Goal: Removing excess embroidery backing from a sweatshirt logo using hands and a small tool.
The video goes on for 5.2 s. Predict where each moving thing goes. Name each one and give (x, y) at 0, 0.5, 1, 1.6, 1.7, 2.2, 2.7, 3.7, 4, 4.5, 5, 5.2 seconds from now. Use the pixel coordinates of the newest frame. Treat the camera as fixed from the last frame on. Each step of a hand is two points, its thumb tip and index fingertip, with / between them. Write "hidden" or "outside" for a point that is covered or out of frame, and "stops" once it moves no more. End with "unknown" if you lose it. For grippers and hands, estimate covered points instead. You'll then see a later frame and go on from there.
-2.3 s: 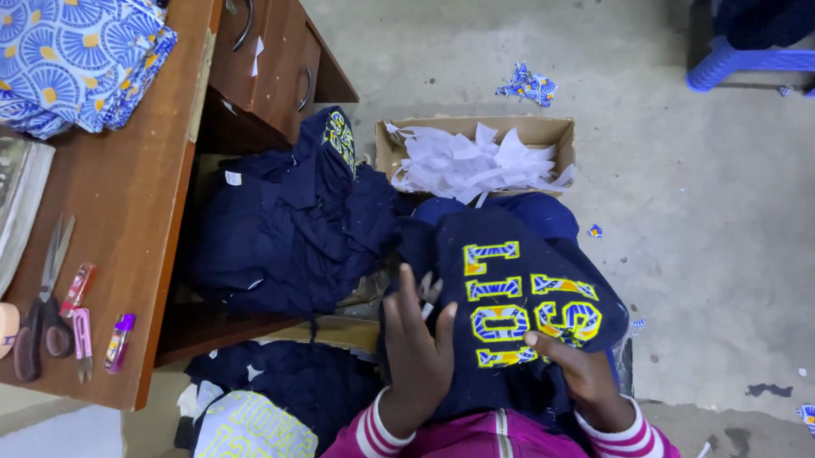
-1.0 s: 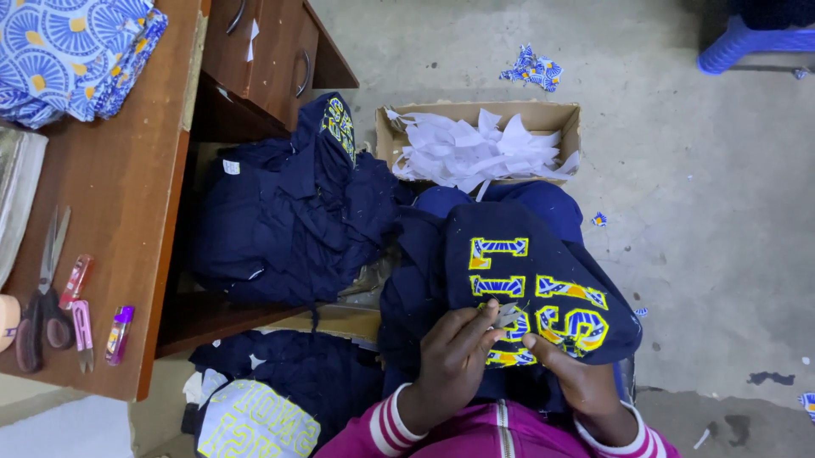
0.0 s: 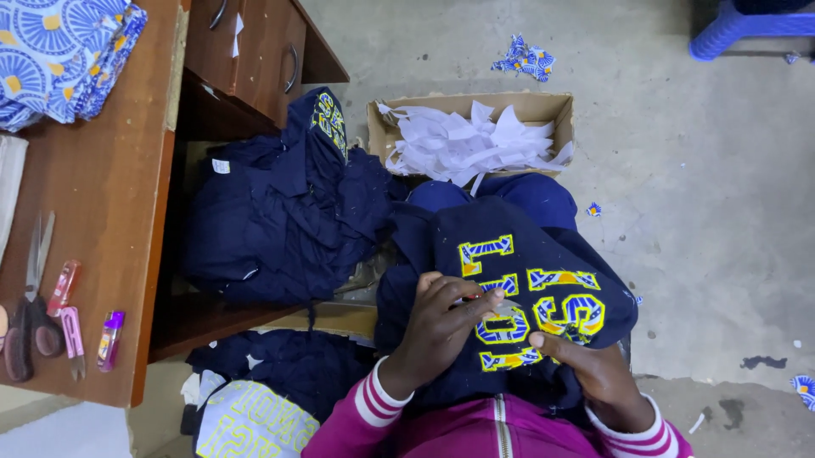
navy sweatshirt with yellow lettering: (520, 295) (519, 295) (520, 293) (512, 292) (510, 293) (489, 291) (500, 290) (511, 289) stops
small metal thread snips: (498, 307) (499, 310) (497, 312) (495, 309) (480, 301) (460, 264) (481, 311) (521, 321) (521, 323) (520, 322) (513, 325) (512, 314)
left hand: (483, 308)/(500, 294) (481, 306)/(501, 296) (484, 318)/(501, 304) (479, 313)/(494, 305) (463, 306)/(477, 289) (457, 273)/(462, 251) (480, 320)/(488, 304) (509, 333)/(516, 308) (508, 333)/(518, 311) (510, 330)/(519, 313) (508, 330)/(518, 315) (500, 326)/(504, 303)
right hand: (532, 337)/(532, 296) (531, 339)/(534, 296) (535, 330)/(536, 287) (534, 327)/(536, 280) (542, 319)/(541, 276) (520, 328)/(515, 316) (546, 337)/(537, 306) (553, 301)/(556, 267) (558, 302)/(550, 273) (553, 305)/(546, 278) (552, 311)/(547, 276) (550, 318)/(541, 284)

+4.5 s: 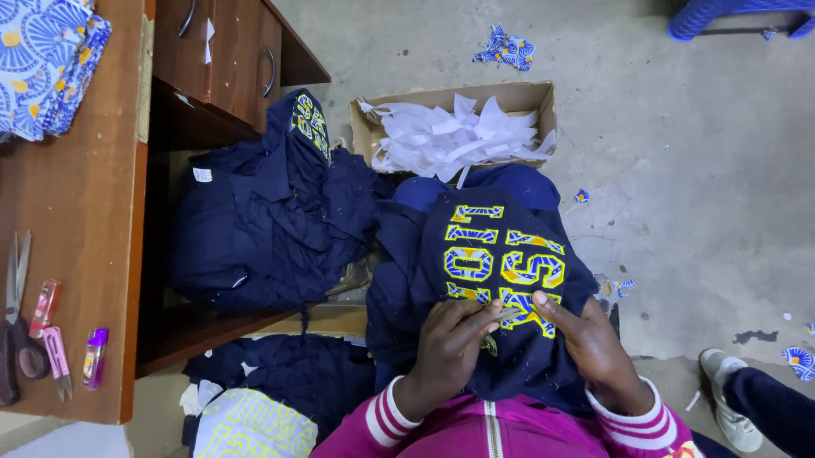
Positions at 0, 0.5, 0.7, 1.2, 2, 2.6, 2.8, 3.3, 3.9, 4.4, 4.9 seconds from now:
small metal thread snips: (502, 314) (495, 317) (493, 306) (490, 313) (491, 312) (498, 320) (495, 309) (488, 306) (488, 314) (489, 315) (481, 314)
left hand: (493, 322)/(500, 305) (491, 323)/(498, 308) (483, 319)/(484, 296) (480, 319)/(490, 305) (478, 317)/(486, 297) (488, 321)/(496, 307) (483, 318)/(484, 294) (478, 318)/(476, 297) (474, 322)/(478, 307) (474, 324)/(480, 305) (473, 328)/(471, 302)
right hand: (534, 295)/(527, 268) (532, 301)/(527, 267) (531, 308)/(521, 274) (533, 317)/(523, 279) (533, 319)/(524, 285) (521, 339)/(518, 293) (523, 340)/(516, 301) (519, 345)/(513, 302) (514, 350)/(512, 304) (516, 349)/(516, 300) (513, 347)/(518, 298)

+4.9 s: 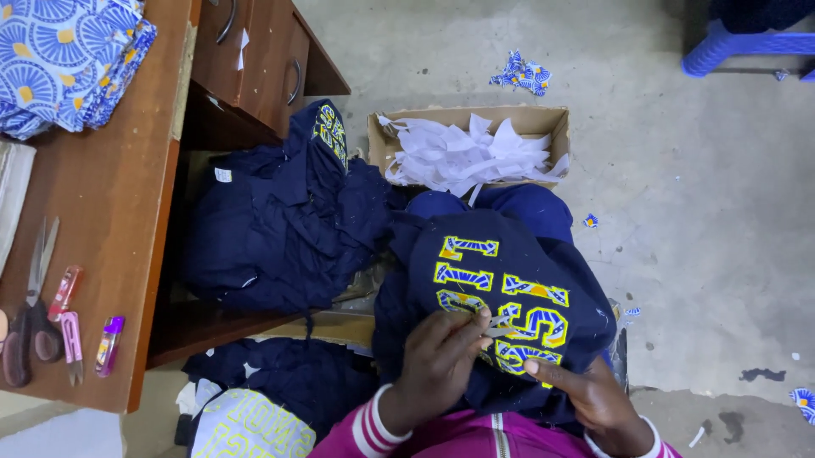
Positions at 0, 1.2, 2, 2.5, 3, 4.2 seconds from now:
navy sweatshirt with yellow lettering: (497, 305) (495, 303) (510, 310) (514, 300) (490, 267) (391, 295)
navy sweatshirt with yellow lettering: (320, 184) (320, 184) (320, 184) (320, 184) (296, 201) (384, 301)
small metal thread snips: (495, 326) (505, 333) (513, 330) (463, 289) (288, 223) hidden
left hand: (486, 339)/(487, 313) (496, 348)/(498, 326) (507, 345)/(508, 319) (463, 298)/(464, 273) (299, 219)/(292, 228) (473, 419)/(501, 420)
right hand: (524, 362)/(530, 314) (541, 362)/(522, 320) (538, 353)/(543, 317) (562, 324)/(561, 299) (487, 312)/(489, 264) (469, 283)/(475, 256)

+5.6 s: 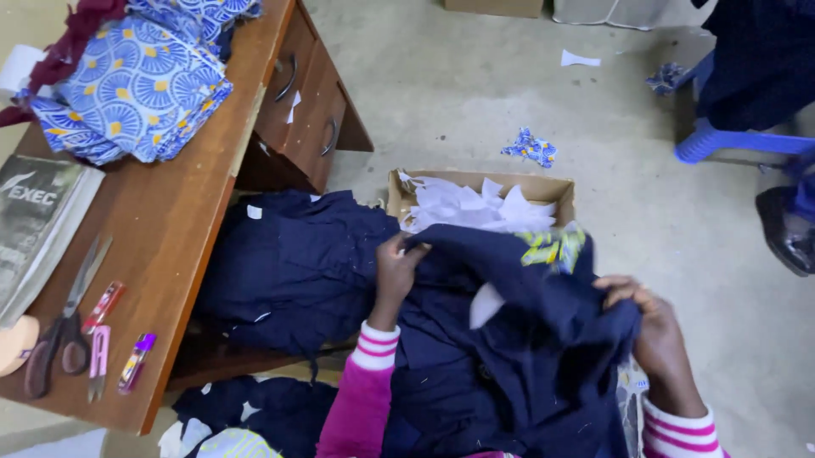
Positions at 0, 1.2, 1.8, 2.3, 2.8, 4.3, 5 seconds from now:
navy sweatshirt with yellow lettering: (528, 305) (534, 331) (547, 334) (551, 338) (552, 341) stops
small metal thread snips: hidden (459, 427) (530, 356) (532, 362) (537, 365) (542, 367) (560, 379)
left hand: (429, 249)/(425, 249) (500, 456)/outside (525, 375)/(528, 339) (516, 366)/(531, 351) (519, 372)/(536, 356) (525, 375)/(542, 359) (550, 390)/(560, 366)
right hand: (612, 299)/(607, 311) (575, 404)/(566, 389) (584, 390)/(588, 362) (588, 404)/(579, 381) (593, 425)/(591, 404) (592, 435)/(593, 414) (603, 408)/(599, 379)

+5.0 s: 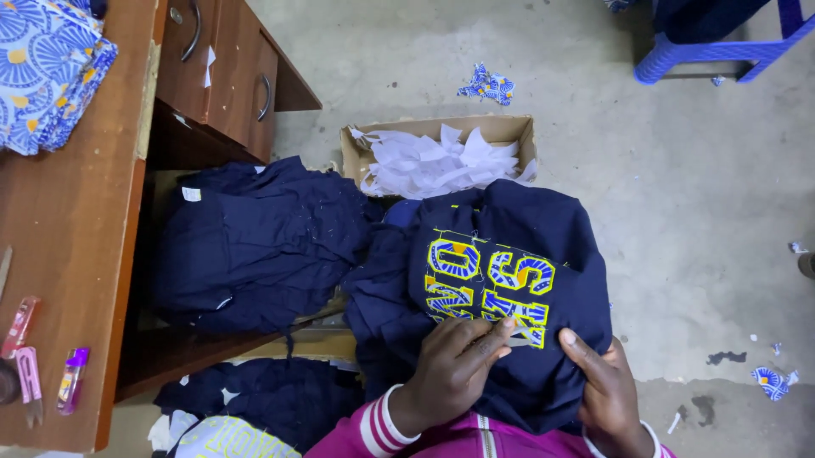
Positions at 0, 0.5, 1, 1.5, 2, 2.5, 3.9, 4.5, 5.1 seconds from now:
small metal thread snips: (513, 332) (515, 331) (515, 336) (529, 342) (515, 335) (515, 342) (500, 335) (494, 321) (490, 321)
left hand: (505, 344)/(511, 320) (504, 339)/(509, 320) (505, 344)/(510, 323) (516, 350)/(522, 329) (507, 345)/(512, 327) (507, 353)/(521, 337) (488, 345)/(494, 321) (478, 328)/(489, 312) (482, 332)/(484, 313)
right hand: (561, 351)/(556, 323) (564, 342)/(550, 316) (558, 342)/(543, 317) (551, 346)/(535, 329) (557, 346)/(540, 324) (565, 351)/(546, 312) (553, 376)/(531, 332) (546, 380)/(530, 331) (545, 385)/(532, 340)

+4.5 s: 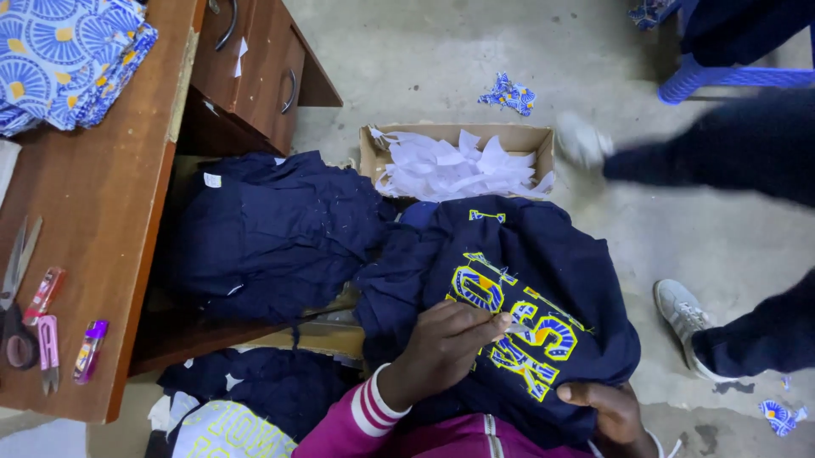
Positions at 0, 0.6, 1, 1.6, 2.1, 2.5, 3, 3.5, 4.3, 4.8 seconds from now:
navy sweatshirt with yellow lettering: (525, 312) (526, 314) (521, 313) (522, 313) (525, 315) (525, 316) (525, 314) (522, 314) (510, 314) (506, 313)
small metal thread snips: (512, 327) (508, 327) (518, 335) (519, 333) (533, 343) (529, 342) (528, 346) (539, 361) (509, 332) (510, 334)
left hand: (494, 333)/(508, 318) (499, 337)/(503, 318) (510, 348)/(509, 322) (503, 342)/(513, 323) (526, 354)/(528, 330) (514, 347)/(526, 332) (515, 353)/(525, 332) (530, 373)/(539, 351) (494, 334)/(508, 317) (496, 330)/(507, 320)
right hand: (557, 392)/(542, 342) (554, 397)/(543, 351) (549, 399)/(533, 344) (546, 391)/(542, 345) (546, 387)/(556, 326) (549, 388)/(576, 314) (547, 390)/(553, 330) (582, 328)/(553, 311) (571, 332)/(548, 295) (565, 332)/(536, 300)

